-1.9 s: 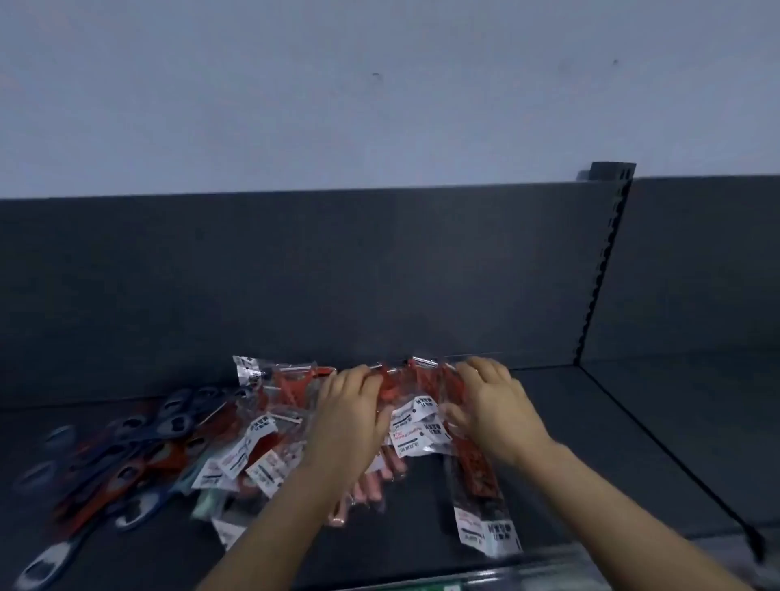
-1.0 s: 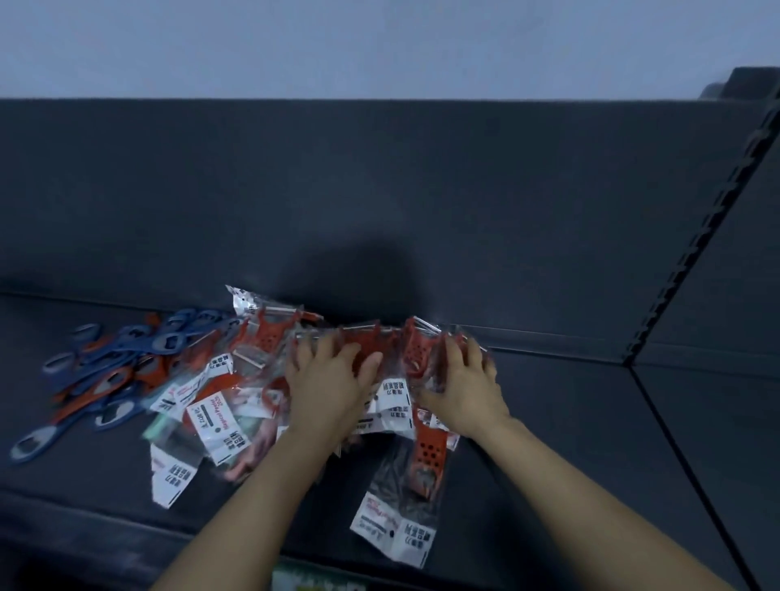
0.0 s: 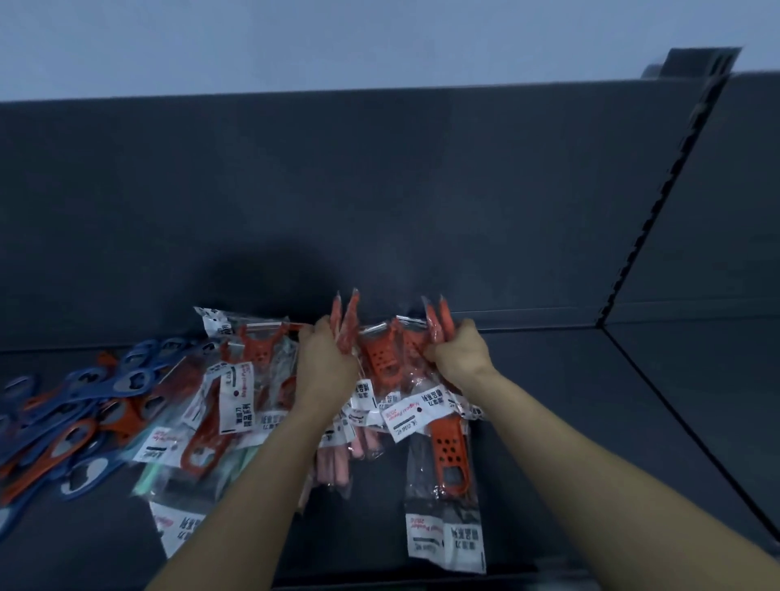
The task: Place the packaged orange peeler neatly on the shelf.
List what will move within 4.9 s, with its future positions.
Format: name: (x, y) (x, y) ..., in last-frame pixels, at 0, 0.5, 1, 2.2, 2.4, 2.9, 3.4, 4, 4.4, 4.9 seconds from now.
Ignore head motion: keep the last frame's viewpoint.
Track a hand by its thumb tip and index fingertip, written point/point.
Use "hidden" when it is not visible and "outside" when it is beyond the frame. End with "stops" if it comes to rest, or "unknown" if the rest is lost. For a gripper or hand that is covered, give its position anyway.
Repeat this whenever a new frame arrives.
packaged orange peeler: (349, 353) (396, 361) (411, 342) outside outside outside outside outside outside outside
packaged orange peeler: (444, 351) (448, 355) (503, 353) outside outside outside outside outside outside outside
left hand: (353, 353)/(347, 329) (401, 357)/(387, 341) (423, 340)/(425, 321) outside outside outside outside outside outside outside
right hand: (427, 351)/(447, 336) (426, 359)/(459, 331) (489, 355)/(540, 301) outside outside outside outside outside outside outside

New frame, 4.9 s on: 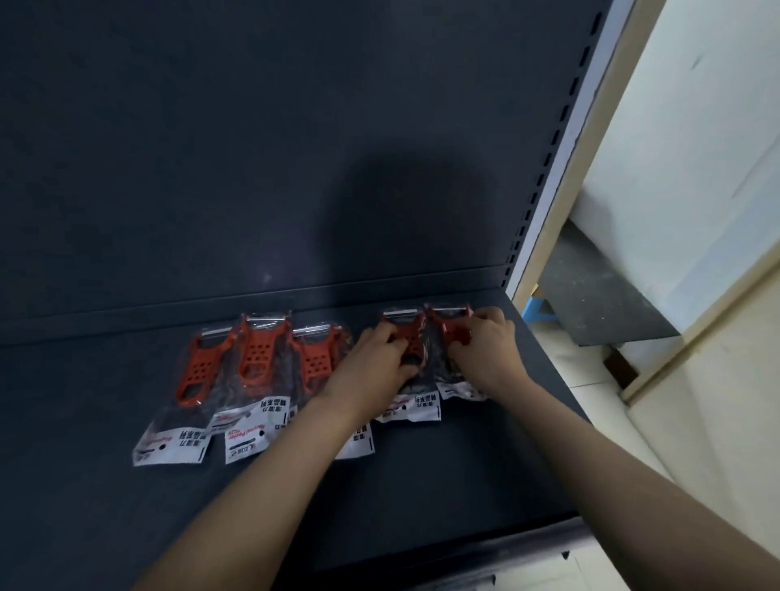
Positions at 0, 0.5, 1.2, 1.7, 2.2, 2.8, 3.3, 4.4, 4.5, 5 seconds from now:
packaged orange peeler: (456, 349) (466, 331) (481, 332) (481, 332) (481, 332) hidden hidden hidden hidden hidden
packaged orange peeler: (407, 359) (421, 341) (428, 346) (428, 346) hidden hidden hidden hidden hidden hidden
packaged orange peeler: (257, 368) (257, 368) (257, 368) (256, 369) (284, 338) (429, 337) stops
packaged orange peeler: (322, 372) (322, 372) (334, 385) (322, 378) (368, 338) (479, 327) stops
packaged orange peeler: hidden hidden hidden hidden (246, 385) (246, 385) (246, 385) (248, 380) (252, 377) (268, 368)
left hand: (419, 360)/(411, 338) (434, 339)/(422, 319) (321, 357)/(331, 344) (256, 364)/(243, 340) (288, 336)/(280, 319) (434, 320)/(421, 315) (448, 339)/(433, 314) (269, 364)/(255, 353) (251, 378)/(234, 373) (272, 369)/(255, 352)
right hand: (455, 339)/(444, 337) (474, 317)/(464, 309) (408, 315)/(405, 306) (297, 359)/(327, 329) (354, 314)/(375, 297) (463, 301)/(479, 312) (458, 319)/(462, 310) (318, 355)/(338, 340) (297, 368)/(327, 346) (321, 355)/(340, 335)

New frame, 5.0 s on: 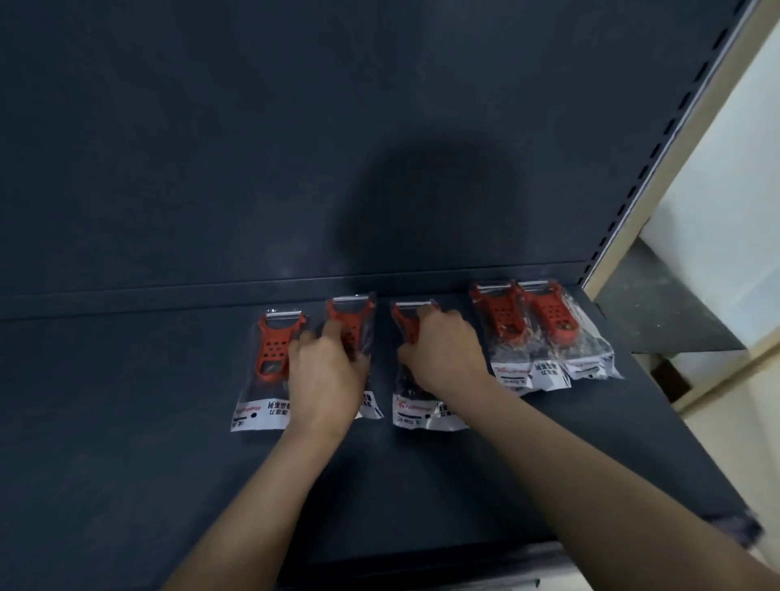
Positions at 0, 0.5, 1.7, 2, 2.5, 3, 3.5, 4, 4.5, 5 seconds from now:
packaged orange peeler: (352, 351) (468, 322) (514, 330) (508, 326) stops
packaged orange peeler: (420, 359) (550, 325) (562, 326) stops
left hand: (358, 352)/(341, 334) (488, 317)/(472, 303) (532, 308)/(504, 290) (468, 323)/(455, 302) (278, 374)/(270, 355) outside outside outside outside outside
right hand: (405, 342)/(422, 323) (542, 310)/(551, 318) (565, 288)/(564, 290) (509, 292)/(508, 281) (328, 334)/(340, 313) (11, 419)/(54, 383) outside outside outside outside

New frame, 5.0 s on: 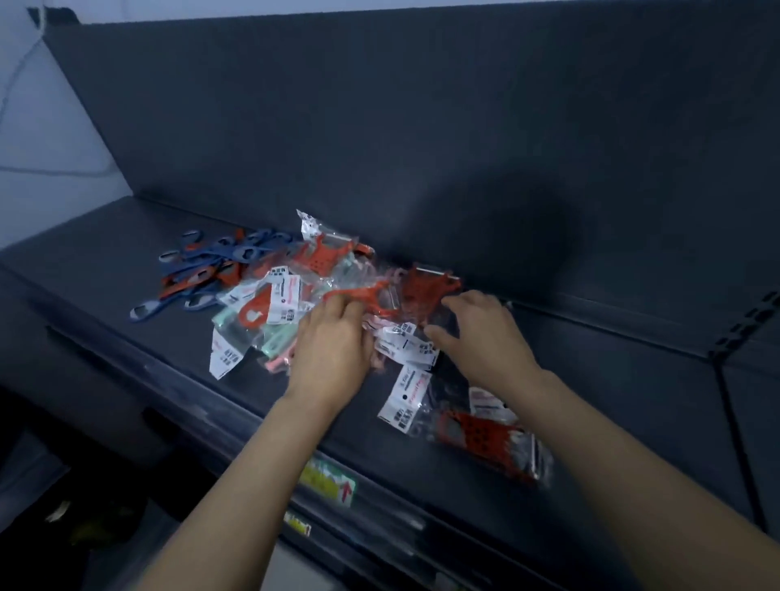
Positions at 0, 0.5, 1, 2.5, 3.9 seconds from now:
packaged orange peeler: (323, 262) (323, 262) (320, 275) (440, 314) (624, 344)
packaged orange peeler: (418, 305) (418, 303) (420, 306) (558, 323) outside
left hand: (363, 330)/(358, 310) (356, 298)/(365, 262) (330, 272)/(293, 250) (443, 324)/(426, 289) (631, 351)/(625, 324)
right hand: (425, 324)/(444, 300) (403, 279)/(441, 278) (394, 298)/(440, 271) (550, 322)/(580, 304) outside

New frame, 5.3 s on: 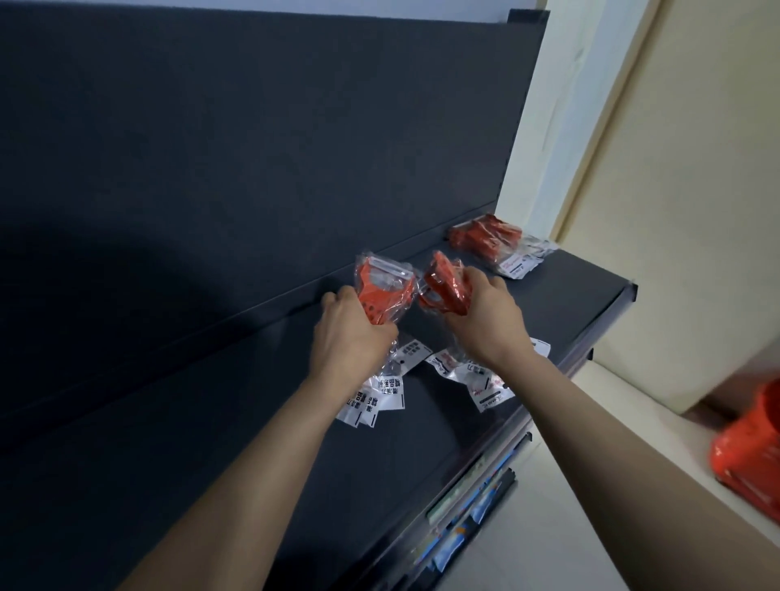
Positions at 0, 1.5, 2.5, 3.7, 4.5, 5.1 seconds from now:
packaged orange peeler: (381, 319) (423, 290) (423, 267) (500, 240) (503, 239) (491, 248)
packaged orange peeler: (456, 312) (458, 279) (441, 252) (509, 234) (516, 237) (520, 243)
left hand: (388, 320)/(363, 304) (421, 281)/(400, 277) (418, 262)/(407, 259) (512, 230)/(481, 230) (501, 225)/(476, 217) (484, 233)/(452, 229)
right hand: (446, 310)/(460, 268) (455, 254)/(457, 258) (427, 244)/(435, 241) (498, 224)/(492, 225) (507, 216)/(507, 220) (509, 226)/(508, 218)

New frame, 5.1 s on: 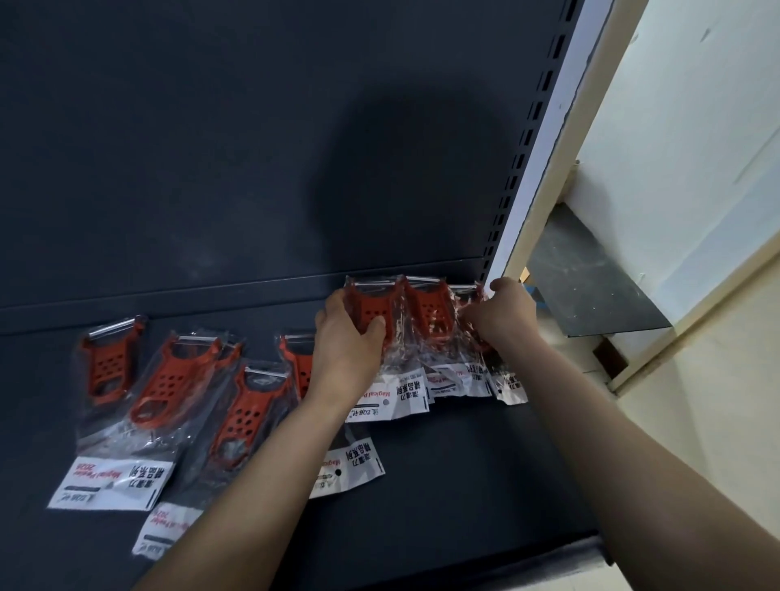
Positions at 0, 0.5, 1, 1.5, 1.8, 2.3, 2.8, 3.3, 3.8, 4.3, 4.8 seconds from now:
packaged orange peeler: (485, 339) (496, 339) (443, 326) stops
packaged orange peeler: (317, 400) (317, 400) (317, 400) (317, 400) (317, 400) (315, 407) (294, 380) (296, 377) (294, 380) (297, 372) (300, 353)
packaged orange peeler: (229, 445) (229, 445) (229, 445) (229, 445) (229, 445) (236, 456) (210, 426) (219, 424) (273, 386) (288, 377) (295, 357)
packaged orange peeler: (154, 412) (154, 412) (154, 412) (154, 412) (154, 412) (154, 412) (154, 412) (143, 417) (146, 420) (201, 396) (212, 390)
left hand: (379, 311)/(346, 286) (380, 315)/(350, 282) (378, 312)/(351, 284) (380, 314)/(350, 281) (344, 308)/(328, 279) (258, 413)/(241, 395) (229, 384)/(205, 369) (156, 396)/(125, 361) (174, 404)/(124, 367) (215, 389)/(187, 348) (143, 363)/(120, 339)
right hand: (469, 307)/(486, 291) (503, 306)/(496, 304) (455, 279)/(451, 268) (433, 296)/(434, 303) (429, 279)/(431, 281) (285, 381)/(294, 367) (277, 365)/(274, 341) (200, 397)/(243, 363) (267, 350)/(298, 331) (304, 353)/(312, 327) (199, 344)/(245, 334)

